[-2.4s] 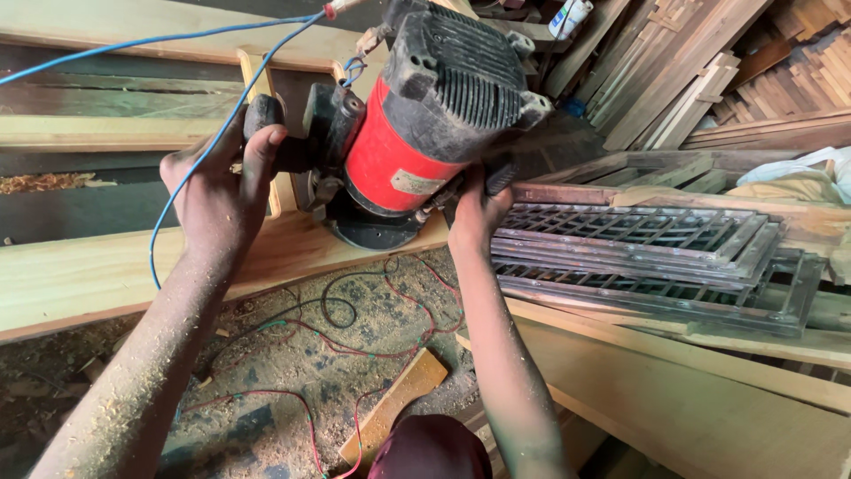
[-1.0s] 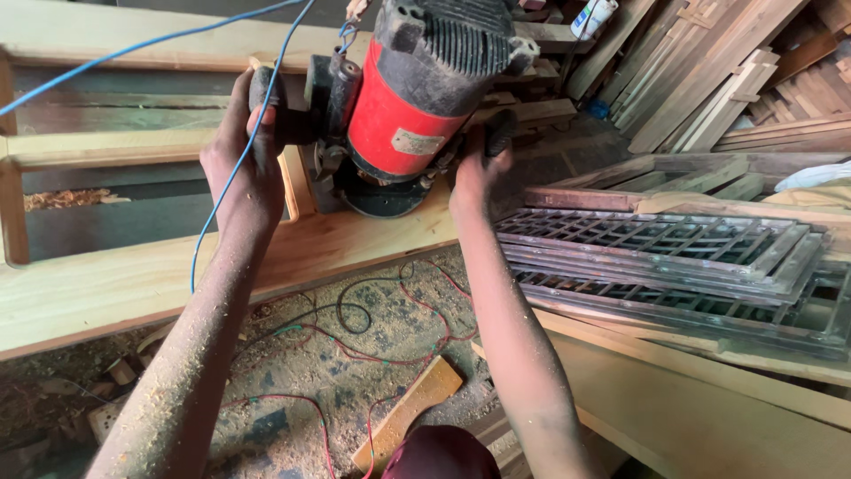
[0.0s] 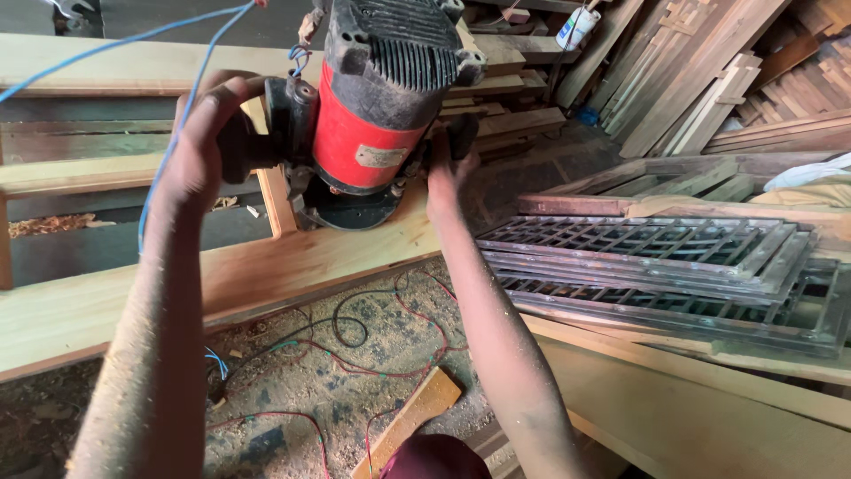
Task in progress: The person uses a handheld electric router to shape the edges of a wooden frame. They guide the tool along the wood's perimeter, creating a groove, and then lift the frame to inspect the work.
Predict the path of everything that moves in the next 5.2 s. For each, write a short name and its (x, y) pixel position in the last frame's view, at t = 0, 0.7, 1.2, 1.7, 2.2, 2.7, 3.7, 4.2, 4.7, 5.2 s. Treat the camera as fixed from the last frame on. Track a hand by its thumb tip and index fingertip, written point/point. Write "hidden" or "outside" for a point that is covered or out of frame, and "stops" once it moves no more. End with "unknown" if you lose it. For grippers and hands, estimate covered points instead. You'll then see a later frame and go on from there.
red and black electric router: (372, 113) (380, 117) (400, 181) (398, 176) (366, 166) (345, 171) (486, 347) (242, 334) outside outside
left hand: (227, 90)/(268, 91) (239, 74)/(264, 69) (249, 266)/(240, 223) outside (222, 150)/(237, 227) (250, 128)/(244, 161) (340, 245)/(310, 249) outside outside outside
right hand: (440, 131)/(438, 144) (443, 130)/(439, 135) (435, 184)/(458, 164) (457, 159)/(470, 148) (441, 149)/(453, 137) (437, 119)/(429, 143) (620, 264)/(608, 268) (442, 253)/(444, 257) outside outside

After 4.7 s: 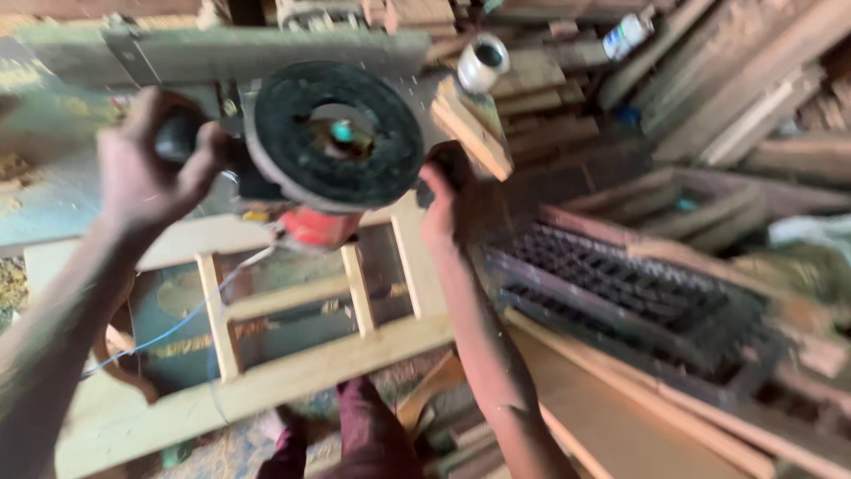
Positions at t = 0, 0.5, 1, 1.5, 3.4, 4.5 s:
red and black electric router: (327, 166) (372, 85) (372, 75) (370, 63) hidden hidden
left hand: (217, 134)/(194, 126) (323, 60)/(292, 35) (354, 201)/(326, 169) (224, 382)/(190, 347) unknown
right hand: (425, 167)/(432, 163) (447, 88)/(453, 86) (440, 99)/(458, 84) (406, 277)/(447, 242) (313, 232)/(339, 196) (417, 315)/(429, 283)

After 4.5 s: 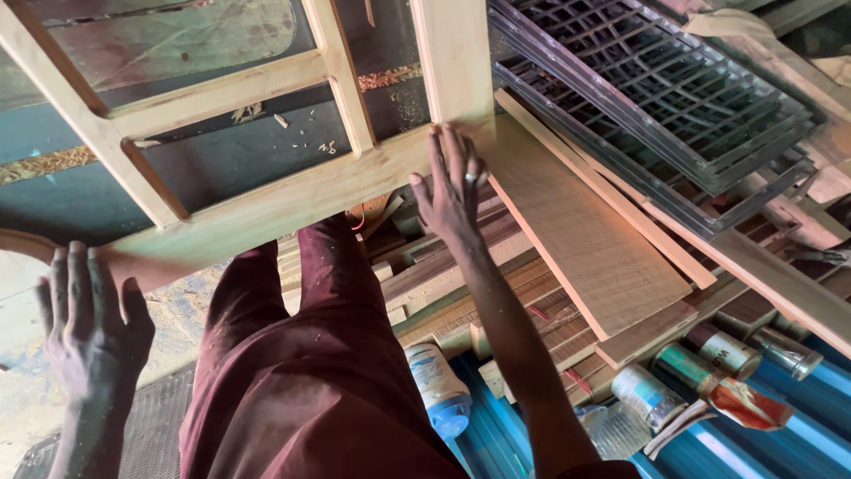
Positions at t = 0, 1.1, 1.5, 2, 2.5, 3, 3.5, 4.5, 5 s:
light wooden frame with arched opening: (179, 106) (179, 106) (179, 106) (179, 106) (179, 106) (181, 123) (190, 120) (185, 252) outside
left hand: (124, 278)/(95, 257) (114, 297)/(78, 274) (132, 322)/(59, 300) (141, 349)/(80, 320) (72, 229)/(22, 203) (77, 110)/(84, 136) (77, 108)/(92, 135) (33, 280)/(99, 279) outside
right hand: (417, 172)/(437, 129) (425, 171)/(432, 135) (309, 232)/(316, 182) (192, 294)/(175, 238) (471, 124)/(504, 79) (442, 82)/(464, 72) (454, 75)/(460, 78) (485, 103)/(433, 101) (20, 413)/outside

